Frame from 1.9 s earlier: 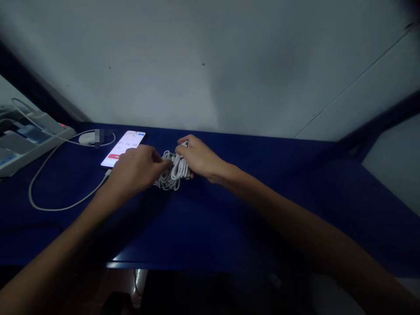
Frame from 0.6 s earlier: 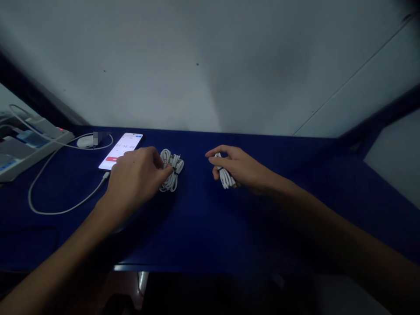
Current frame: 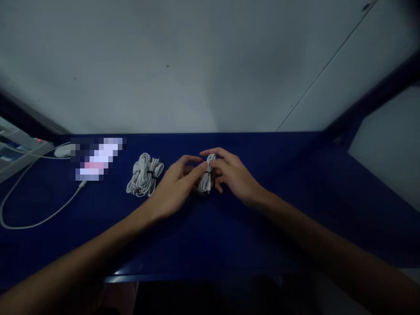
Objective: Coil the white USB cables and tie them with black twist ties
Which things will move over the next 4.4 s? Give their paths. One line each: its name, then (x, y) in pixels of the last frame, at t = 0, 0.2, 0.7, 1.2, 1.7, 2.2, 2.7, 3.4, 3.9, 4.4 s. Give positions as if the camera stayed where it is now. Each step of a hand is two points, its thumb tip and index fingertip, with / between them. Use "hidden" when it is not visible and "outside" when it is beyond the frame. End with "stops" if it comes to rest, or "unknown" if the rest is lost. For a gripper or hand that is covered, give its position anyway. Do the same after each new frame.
coiled white USB cable: (207, 174) (213, 165) (210, 168) (203, 165) (206, 167) (208, 167) stops
left hand: (211, 164)/(207, 162) (211, 162)/(219, 166) (214, 176)/(214, 176) (207, 182)/(199, 176) (212, 187)/(202, 175) (209, 173)/(218, 166) (214, 184)/(212, 172) (218, 184)/(216, 172) (215, 185)/(213, 177) (211, 180)/(215, 173)
right hand: (209, 162)/(202, 157) (215, 159)/(209, 152) (223, 158)/(217, 144) (201, 179)/(201, 175) (211, 180)/(212, 184) (217, 172)/(212, 175) (207, 184)/(218, 181) (217, 167)/(227, 185) (216, 175)/(214, 174) (214, 171)/(219, 184)

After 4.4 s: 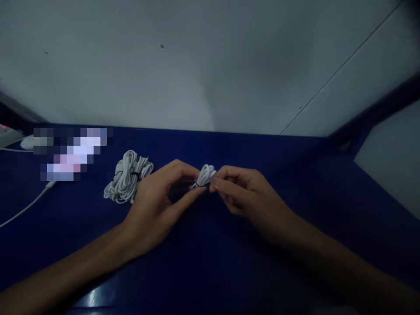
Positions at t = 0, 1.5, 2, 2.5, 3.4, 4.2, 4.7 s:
left hand: (205, 191)/(211, 182) (204, 185)/(204, 178) (205, 186)/(204, 181) (203, 185)/(203, 178) (205, 182)/(204, 180) (208, 185)/(204, 179) (206, 183)/(204, 176)
right hand: (209, 180)/(214, 196) (210, 180)/(209, 183) (215, 178)/(209, 187) (210, 183)/(207, 180) (214, 180)/(208, 184) (215, 180)/(211, 192) (212, 183)/(207, 186)

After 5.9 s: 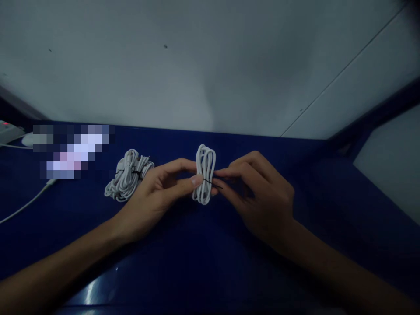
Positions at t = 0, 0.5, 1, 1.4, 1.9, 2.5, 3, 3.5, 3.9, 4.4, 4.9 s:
coiled white USB cable: (205, 175) (202, 173) (199, 174) (194, 182) (175, 169) (177, 170) (159, 160) (141, 140) (126, 122) (187, 169) (179, 171)
black twist tie: (209, 182) (207, 178) (205, 178) (203, 177) (216, 169) (208, 177) (212, 174) (211, 172) (211, 172) (215, 166) (206, 177)
left hand: (205, 180)/(215, 170) (201, 177)/(212, 172) (200, 172)/(210, 176) (199, 173)/(213, 182) (195, 166)/(204, 181) (199, 173)/(202, 188) (160, 153)/(156, 177) unknown
right hand: (216, 176)/(218, 176) (219, 176)/(219, 181) (218, 176)/(216, 179) (221, 173)/(218, 181) (224, 168)/(223, 172) (216, 175)/(214, 178) (219, 172)/(216, 177) (222, 171)/(217, 176) (221, 173)/(216, 177) (223, 165)/(218, 166) (209, 180)/(211, 183)

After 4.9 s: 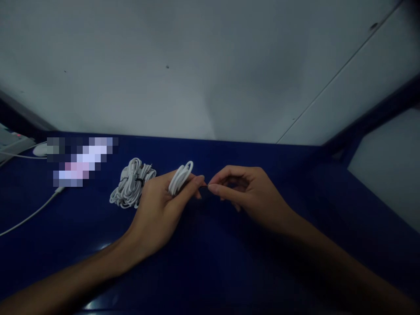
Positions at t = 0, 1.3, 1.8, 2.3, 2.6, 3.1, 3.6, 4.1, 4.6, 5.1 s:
coiled white USB cable: (180, 179) (172, 177) (167, 175) (176, 177) (174, 177) (175, 178) (174, 178) (174, 178) (173, 179) (177, 181)
black twist tie: (205, 185) (208, 181) (214, 177) (210, 181) (210, 179) stops
left hand: (204, 180)/(198, 197) (204, 176)/(199, 195) (199, 170)/(205, 185) (201, 173)/(206, 193) (201, 173)/(208, 185) (202, 175)/(206, 188) (202, 176)/(207, 188) (208, 179)/(209, 189) (207, 179)/(209, 188) (211, 183)/(210, 196)
right hand: (207, 187)/(210, 190) (213, 175)/(211, 180) (212, 177)/(210, 181) (213, 179)/(211, 184) (215, 176)/(212, 181) (216, 175)/(213, 180) (217, 173)/(213, 181) (219, 169)/(213, 180) (214, 174)/(213, 181) (214, 176)/(214, 182)

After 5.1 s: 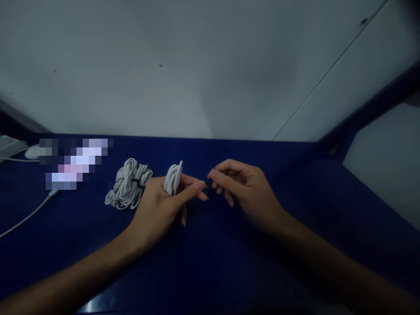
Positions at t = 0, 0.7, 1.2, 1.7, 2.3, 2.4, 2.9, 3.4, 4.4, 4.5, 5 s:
coiled white USB cable: (173, 180) (178, 186) (180, 190) (192, 198) (197, 181) (200, 178) (201, 187) (201, 186) (200, 184) (199, 185) (196, 189)
black twist tie: (209, 178) (222, 180) hidden hidden hidden hidden hidden hidden hidden hidden hidden
left hand: (207, 181)/(207, 194) (196, 173)/(207, 181) (188, 166)/(210, 172) (196, 173)/(213, 210) (198, 172)/(204, 187) (200, 174)/(203, 187) (207, 182)/(206, 182) (204, 180)/(203, 183) (199, 172)/(200, 177) (199, 171)/(197, 178) (203, 179)/(192, 163)
right hand: (209, 174)/(210, 180) (223, 173)/(223, 185) (217, 176)/(223, 192) (213, 181)/(205, 173) (205, 180)/(206, 182) (207, 178)/(208, 177) (207, 184)/(205, 181) (203, 188)/(206, 184) (206, 180)/(205, 181) (205, 179)/(203, 180) (204, 183)/(200, 181)

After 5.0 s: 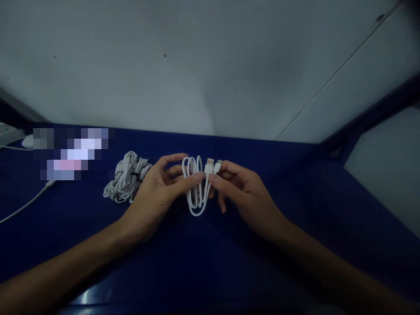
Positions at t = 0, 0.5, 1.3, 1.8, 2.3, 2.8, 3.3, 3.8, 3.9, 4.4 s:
coiled white USB cable: (198, 185) (194, 186) (189, 188) (187, 186) (191, 188) (189, 189) (190, 194) (192, 200) (192, 204) (191, 210)
left hand: (205, 174)/(194, 158) (208, 179)/(209, 181) (203, 172)/(211, 178) (196, 166)/(205, 180) (205, 178)/(206, 171) (204, 176)/(207, 173) (206, 177)/(206, 177) (208, 188)/(206, 186) (209, 191)/(206, 189) (204, 199)/(207, 196)
right hand: (206, 178)/(201, 176) (204, 186)/(207, 188) (203, 186)/(209, 190) (213, 172)/(200, 174) (208, 178)/(211, 183) (205, 179)/(204, 181) (206, 181)/(207, 186) (206, 188)/(209, 195) (206, 191)/(211, 199) (206, 197)/(211, 204)

